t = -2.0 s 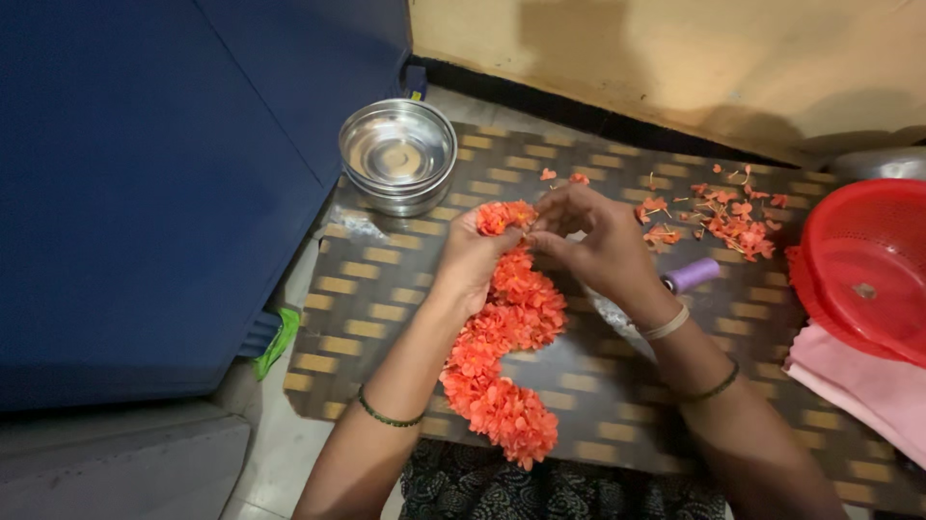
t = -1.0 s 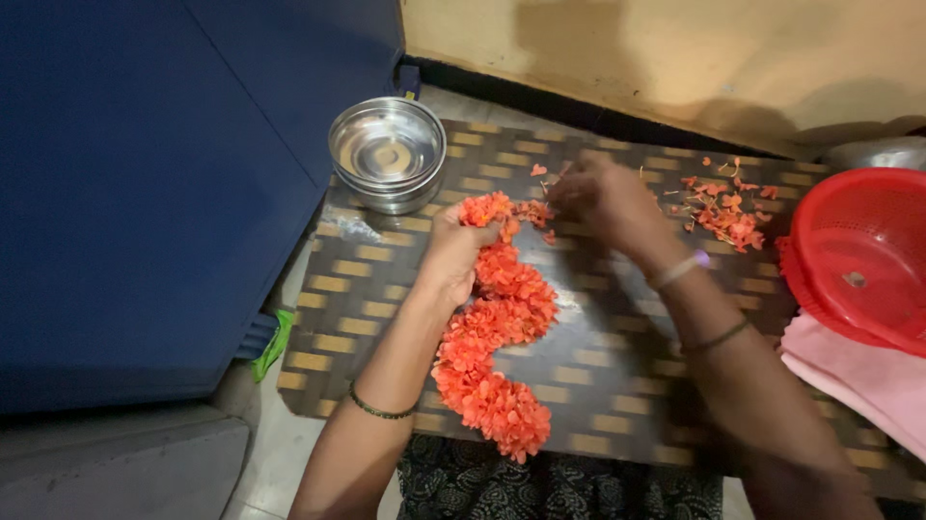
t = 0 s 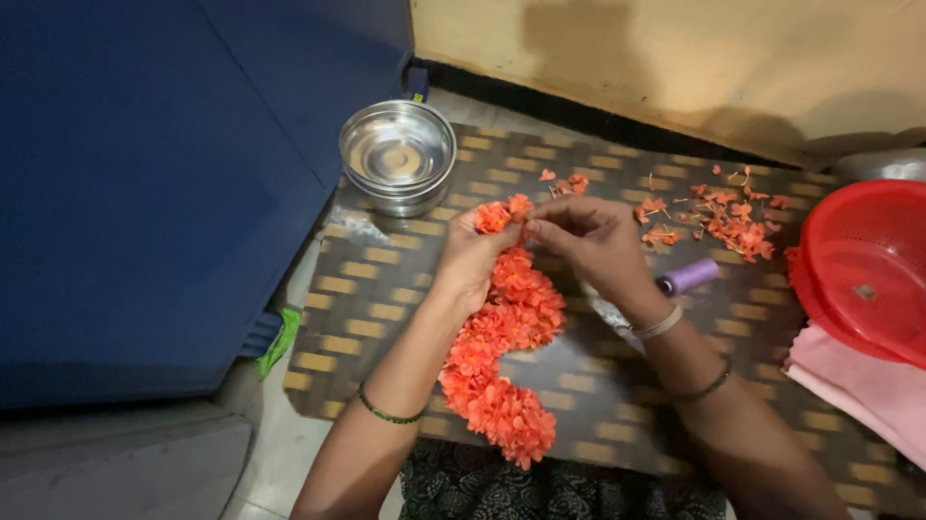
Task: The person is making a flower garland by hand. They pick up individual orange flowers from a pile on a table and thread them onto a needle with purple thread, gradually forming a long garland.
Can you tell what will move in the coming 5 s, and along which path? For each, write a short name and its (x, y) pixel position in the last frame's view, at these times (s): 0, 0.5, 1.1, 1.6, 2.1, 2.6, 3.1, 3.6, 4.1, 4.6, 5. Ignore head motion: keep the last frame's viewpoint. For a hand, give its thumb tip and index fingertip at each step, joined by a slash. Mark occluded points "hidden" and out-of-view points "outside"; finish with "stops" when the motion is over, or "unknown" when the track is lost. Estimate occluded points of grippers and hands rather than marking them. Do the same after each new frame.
left hand: (522, 224)/(522, 216) (526, 240)/(533, 218) (515, 225)/(517, 209) (515, 226)/(511, 211) (508, 226)/(512, 215) (517, 226)/(522, 215) (526, 222)/(526, 211) (529, 225)/(525, 213) (528, 239)/(533, 222) (511, 243)/(516, 231) (518, 243)/(521, 234)
right hand: (536, 227)/(529, 215) (550, 230)/(547, 220) (555, 208)/(553, 209) (527, 229)/(522, 214) (557, 224)/(545, 203) (583, 187)/(593, 193) (561, 242)/(552, 236) (538, 230)/(542, 196) (537, 234)/(545, 191) (552, 189)/(553, 186) (589, 194)/(578, 187)

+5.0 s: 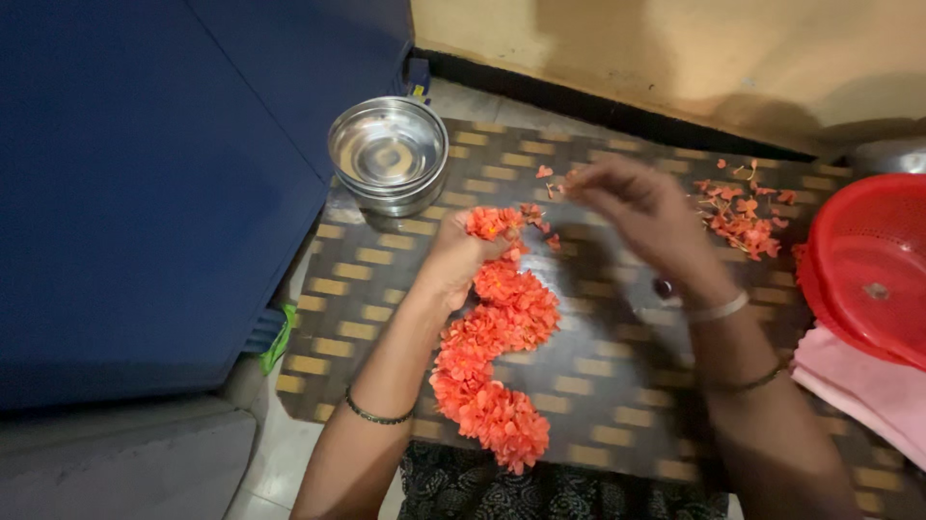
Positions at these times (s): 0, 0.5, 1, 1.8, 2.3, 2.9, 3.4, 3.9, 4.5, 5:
left hand: (512, 240)/(516, 230) (507, 243)/(509, 228) (506, 230)/(506, 221) (515, 232)/(517, 214) (510, 223)/(514, 211) (509, 226)/(512, 213) (508, 221)/(511, 207) (497, 219)/(497, 207) (502, 222)/(505, 208) (512, 230)/(515, 209)
right hand: (582, 190)/(571, 183) (643, 193)/(620, 180) (562, 186)/(560, 177) (530, 217)/(523, 207) (558, 188)/(557, 176) (525, 233)/(519, 215) (585, 174)/(574, 164) (549, 200)/(548, 194) (528, 230)/(516, 217) (521, 223)/(518, 204)

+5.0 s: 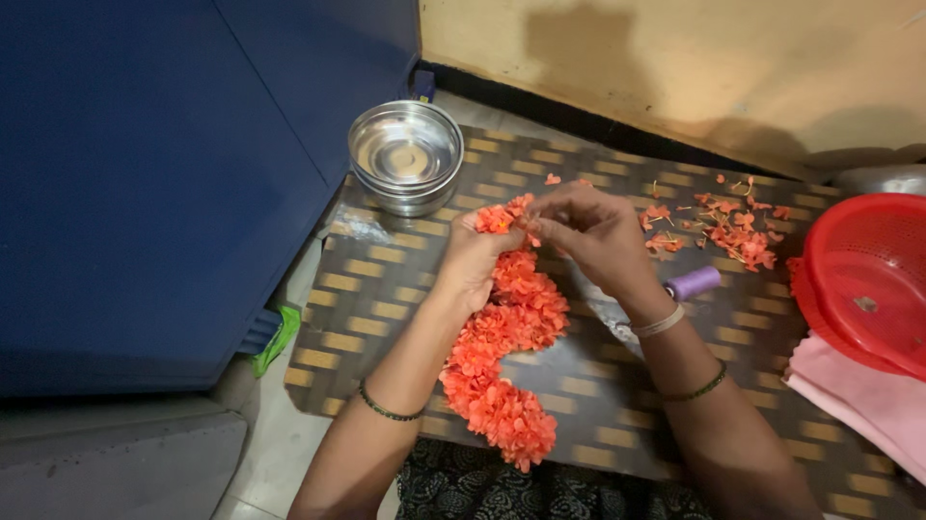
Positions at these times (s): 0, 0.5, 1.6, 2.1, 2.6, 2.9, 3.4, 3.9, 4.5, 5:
small orange flower: (585, 186) (585, 186) (649, 150) hidden hidden hidden hidden hidden hidden hidden
small orange flower: (654, 214) (654, 214) (654, 214) (654, 214) (654, 214) (654, 214) (654, 214) (654, 214) (649, 213) (536, 211)
right hand: (535, 226)/(533, 208) (616, 173)/(615, 163) (654, 160)/(651, 159) (569, 240)/(559, 235) (554, 245)/(559, 184) (552, 242)/(577, 174) (548, 238)/(580, 209) (557, 272)/(558, 225) (659, 213)/(659, 207) (547, 231)/(550, 223)

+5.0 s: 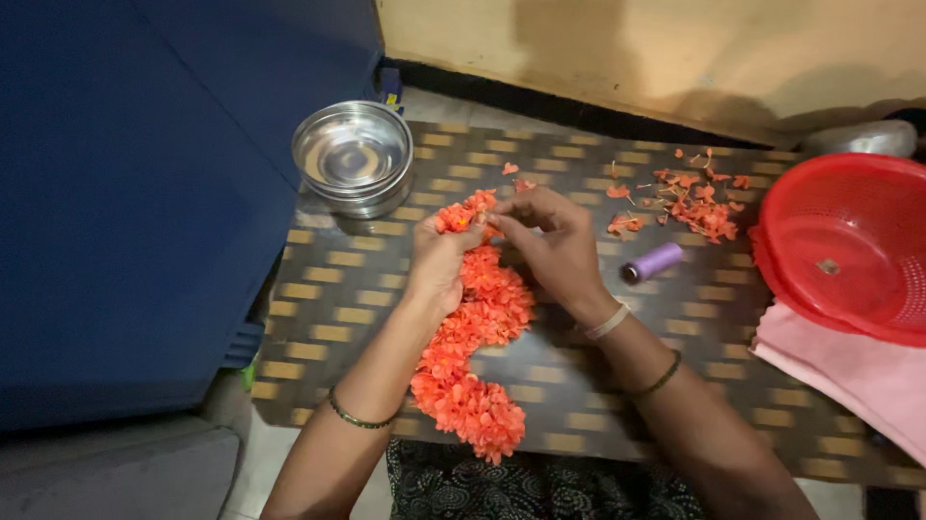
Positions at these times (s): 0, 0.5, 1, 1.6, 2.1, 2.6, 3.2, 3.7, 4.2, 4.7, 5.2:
orange flower garland: (467, 329) (468, 329) (469, 326) (467, 326) (470, 328) (465, 333) (463, 332) (464, 327) (474, 327) (497, 336) (511, 338)
small orange flower: (625, 224) (625, 224) (625, 224) (597, 182) (502, 229) hidden hidden hidden hidden hidden hidden
left hand: (481, 225)/(483, 212) (482, 234)/(484, 212) (474, 240)/(479, 212) (479, 236)/(481, 213) (489, 235)/(490, 213) (488, 232)/(483, 210) (485, 245)/(489, 229) (470, 250)/(479, 225) (475, 252)/(481, 228) (521, 256)/(527, 233) (555, 251)/(566, 224)
right hand: (498, 221)/(500, 213) (504, 236)/(485, 221) (633, 203)/(633, 199) (610, 193)/(600, 180) (515, 231)/(504, 223) (497, 231)/(492, 223) (564, 224)/(566, 213) (587, 196)/(577, 181) (614, 199)/(610, 189) (586, 243)/(573, 249) (650, 229)/(641, 189)

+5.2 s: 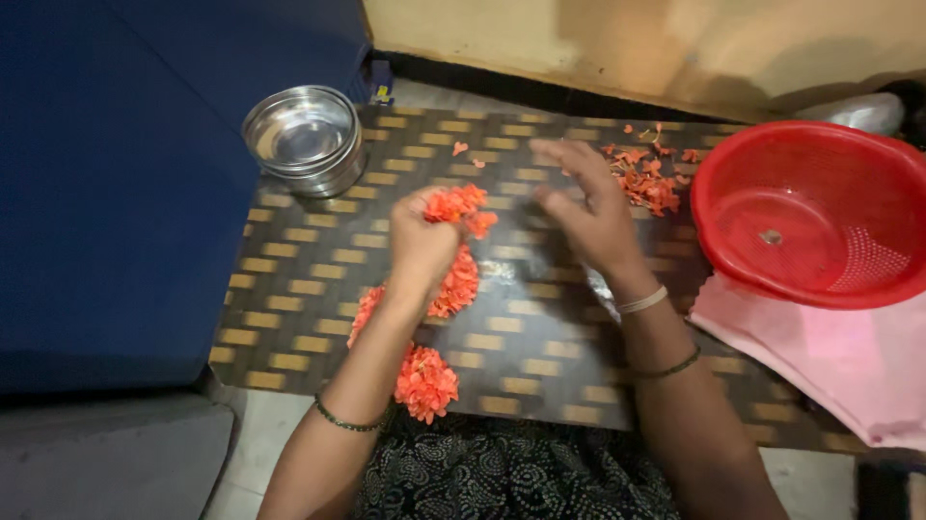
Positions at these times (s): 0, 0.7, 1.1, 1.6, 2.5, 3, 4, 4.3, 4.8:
orange flower garland: (422, 303) (422, 304) (417, 313) (417, 308) (422, 320) (413, 316) (409, 313) (410, 314) (400, 323)
left hand: (466, 222)/(473, 195) (465, 212)/(474, 191) (461, 217)/(470, 200) (448, 223)/(453, 201) (467, 272)/(476, 258) (448, 268)/(466, 257) (446, 252)/(443, 232) (446, 258)/(444, 234) (425, 290)/(445, 259)
right hand: (539, 196)/(533, 158) (509, 202)/(499, 199) (506, 202)/(498, 203) (474, 240)/(470, 231) (471, 230)/(464, 224) (450, 221)/(451, 236) (561, 176)/(474, 211) (567, 175)/(472, 211) (566, 181)/(457, 238)

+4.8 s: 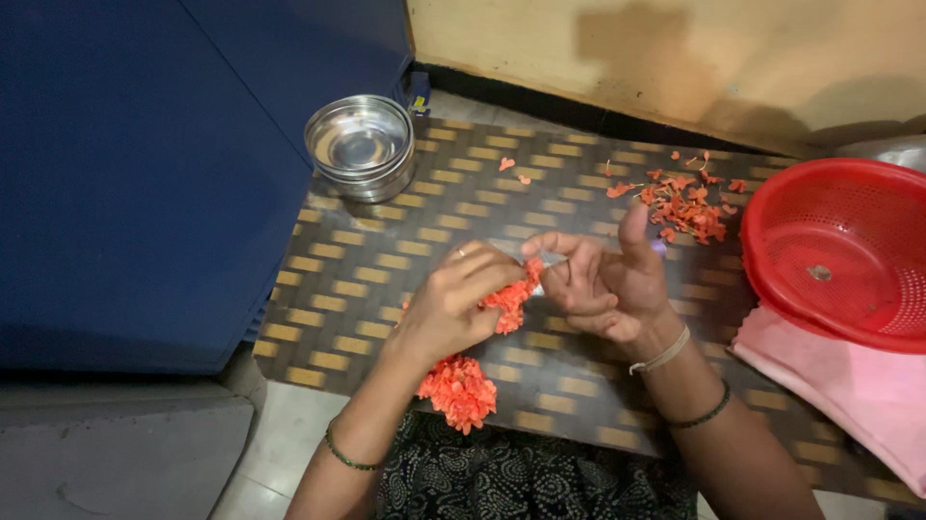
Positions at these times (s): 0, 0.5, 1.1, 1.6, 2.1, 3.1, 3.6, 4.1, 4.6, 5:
orange flower garland: (469, 332) (468, 334) (471, 331) (469, 326) (450, 324) (458, 313) stops
left hand: (493, 301)/(520, 272) (484, 307)/(512, 289) (501, 284)/(505, 276) (508, 264)/(504, 248) (471, 266)/(461, 252) (476, 227)/(480, 211) (477, 232)/(484, 210) (483, 239)/(489, 219) (484, 247)/(498, 223) (489, 236)/(490, 219)
right hand: (647, 202)/(529, 251) (623, 220)/(513, 269) (616, 216)/(515, 261) (563, 229)/(535, 228) (594, 191)/(598, 192) (620, 177)/(616, 146) (607, 168)/(608, 159) (534, 228)/(532, 238) (522, 231)/(524, 252) (586, 184)/(536, 216)

